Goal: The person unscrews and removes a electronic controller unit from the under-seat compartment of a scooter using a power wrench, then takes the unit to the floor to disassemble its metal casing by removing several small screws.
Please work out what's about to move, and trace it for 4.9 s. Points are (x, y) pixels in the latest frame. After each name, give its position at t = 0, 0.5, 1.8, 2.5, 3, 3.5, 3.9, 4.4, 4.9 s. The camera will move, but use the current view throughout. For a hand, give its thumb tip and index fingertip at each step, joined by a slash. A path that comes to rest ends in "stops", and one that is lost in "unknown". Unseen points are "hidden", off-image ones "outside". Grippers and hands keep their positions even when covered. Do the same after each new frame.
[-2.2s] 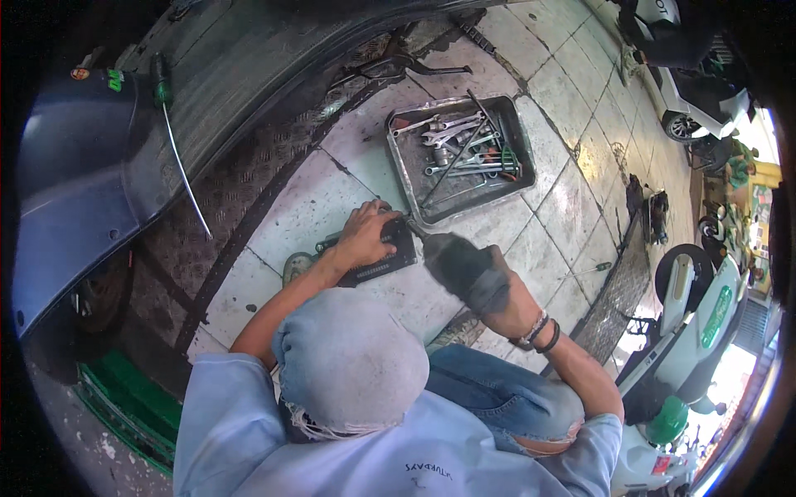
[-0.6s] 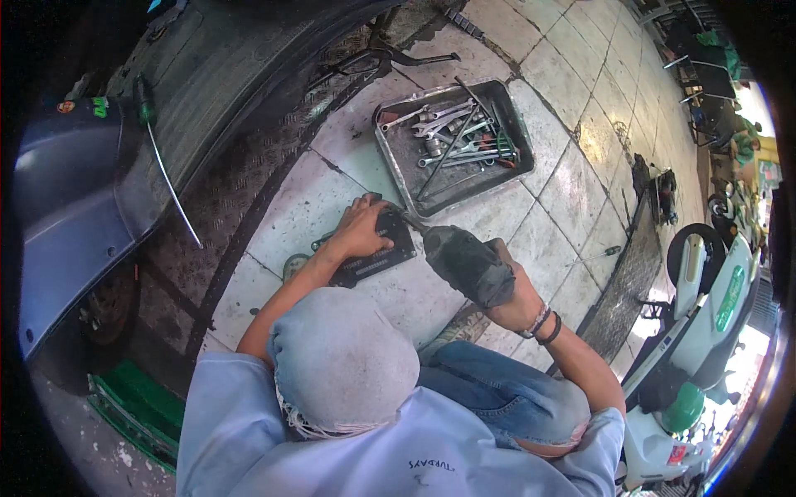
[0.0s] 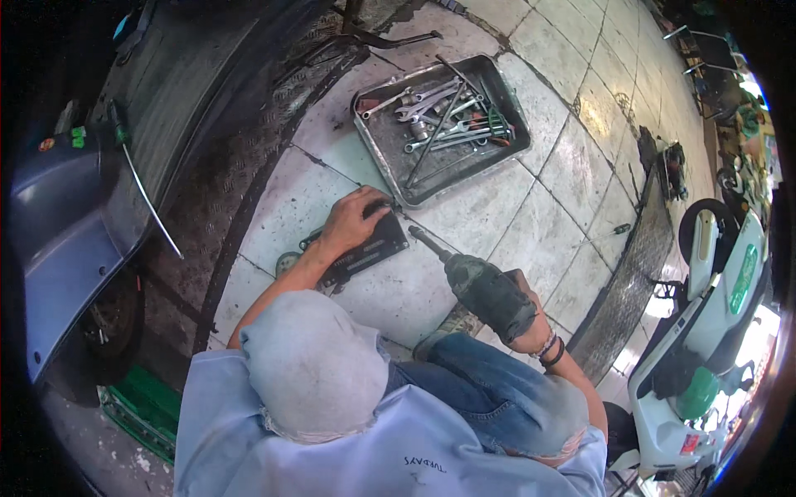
black cordless impact wrench: (489, 294) (485, 308) (468, 305) (439, 263) (431, 257) (434, 229) (441, 244) (412, 256) (395, 274)
black slotted metal plate: (366, 244) (366, 246) (356, 242) (321, 188) (320, 190) (319, 184) (321, 185) (337, 183) (338, 184)
left hand: (386, 207)/(386, 195) (392, 208)/(384, 193) (381, 197)/(363, 174) (292, 152)/(272, 153) (317, 165)/(280, 159) (315, 161)/(279, 158) (315, 160)/(280, 159) (333, 159)/(293, 153) (335, 161)/(298, 155)
right hand: (482, 321)/(486, 287) (479, 331)/(490, 293) (483, 320)/(481, 279) (446, 287)/(454, 245) (443, 280)/(438, 244) (435, 253)/(427, 228) (434, 271)/(431, 237) (414, 287)/(405, 255) (430, 284)/(406, 222)

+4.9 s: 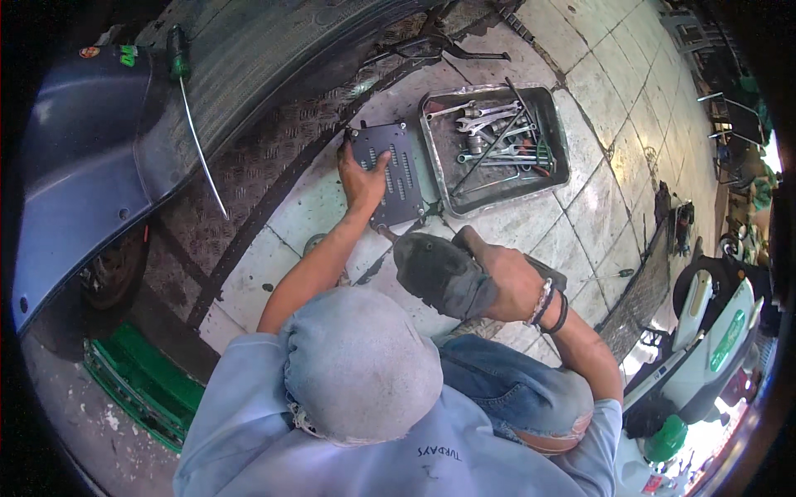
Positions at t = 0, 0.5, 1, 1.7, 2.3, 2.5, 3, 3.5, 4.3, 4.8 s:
black cordless impact wrench: (450, 276) (477, 252) (521, 272) (525, 259) stops
left hand: (389, 152)/(351, 137) (392, 151)/(356, 131) (358, 195)/(334, 187) (362, 201)/(367, 210) (370, 202)/(375, 212) (377, 208)/(381, 218) (357, 207)/(364, 214) (359, 211)/(365, 217) (356, 219)/(366, 225) (357, 216)/(371, 216)
right hand: (474, 291)/(463, 229) (455, 282)/(457, 243) (511, 294)/(518, 295) (430, 239)/(432, 230) (366, 221)/(370, 211) (366, 220)/(369, 207) (380, 227)/(380, 206) (381, 229)/(382, 214) (357, 220)/(358, 219) (366, 230)/(372, 206)

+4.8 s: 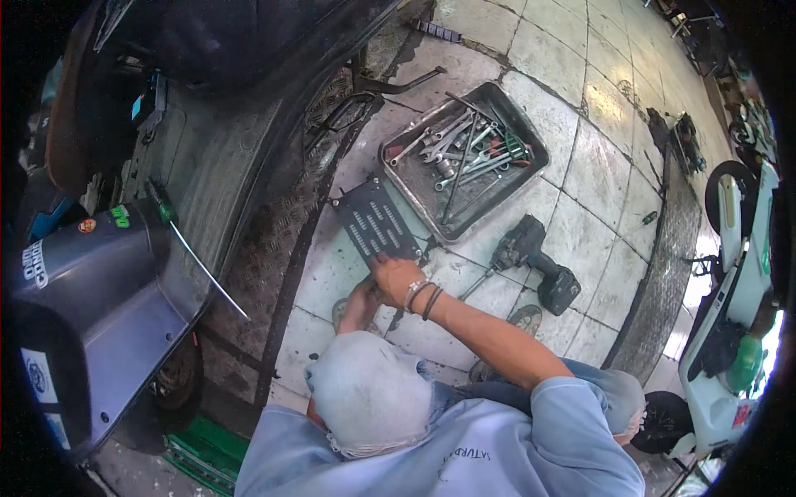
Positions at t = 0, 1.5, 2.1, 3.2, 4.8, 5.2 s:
left hand: (370, 272)/(384, 267) (368, 273)/(383, 269) (370, 272)/(384, 269) (369, 271)/(383, 282) (365, 270)/(372, 294) (366, 269)/(374, 291)
right hand: (379, 284)/(377, 261) (408, 235)/(417, 237) (425, 253)/(429, 245) (386, 284)/(391, 273) stops

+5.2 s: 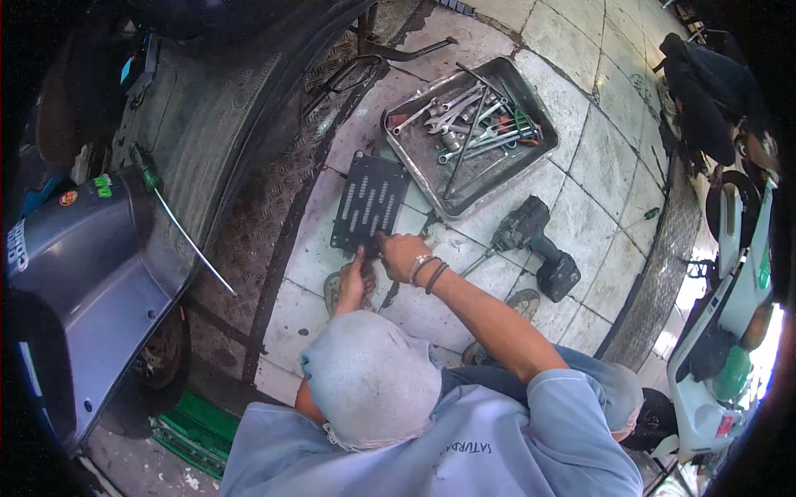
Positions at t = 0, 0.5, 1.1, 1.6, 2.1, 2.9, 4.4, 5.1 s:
black slotted metal plate: (369, 205) (370, 205) (369, 205) (370, 206) (363, 205) (370, 207) (372, 205) (399, 274)
left hand: (359, 243)/(367, 266) (360, 242)/(363, 271) (359, 242)/(369, 265) (366, 249)/(369, 265) (374, 252)/(369, 264) (372, 257)/(370, 266) (339, 165)/(338, 167) (387, 233)/(380, 220)
right hand: (386, 260)/(392, 245) (385, 260)/(392, 241) (389, 264)/(398, 248) (401, 259)/(403, 246) (387, 314)/(383, 300) (415, 218)/(404, 211) (383, 216)/(408, 222) (388, 221)/(408, 220)

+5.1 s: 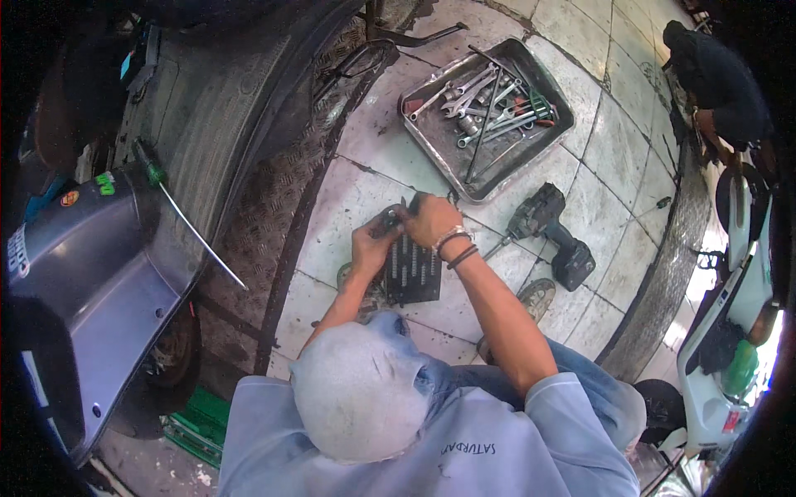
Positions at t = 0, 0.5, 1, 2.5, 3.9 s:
left hand: (401, 222)/(393, 209) (399, 232)/(393, 215) (400, 231)/(393, 215) (383, 210)/(390, 214) (426, 222)/(424, 207)
right hand: (401, 210)/(422, 208) (398, 222)/(406, 205) (393, 224)/(405, 204) (448, 184)/(444, 198) (437, 213)/(451, 211)

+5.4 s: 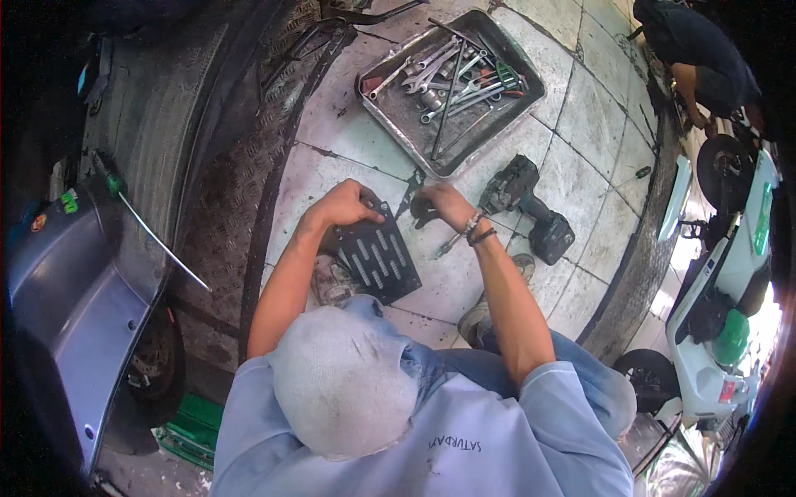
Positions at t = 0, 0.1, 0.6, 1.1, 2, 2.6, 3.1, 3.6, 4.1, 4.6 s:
left hand: (379, 217)/(376, 203) (379, 218)/(375, 204) (378, 217)/(375, 204) (378, 216)/(377, 204) (379, 217)/(377, 206) (375, 210)/(375, 205) (379, 198)/(378, 198) (375, 199)/(379, 194) (368, 201)/(372, 192) (372, 169)/(368, 160)
right hand: (414, 194)/(414, 208) (398, 191)/(409, 204) (380, 208)/(402, 204) (377, 212)/(399, 202) (381, 206)/(401, 195) (393, 200)/(403, 197) (401, 182)/(401, 181) (391, 160)/(395, 158) (421, 171)/(417, 175) (394, 166)/(394, 159)

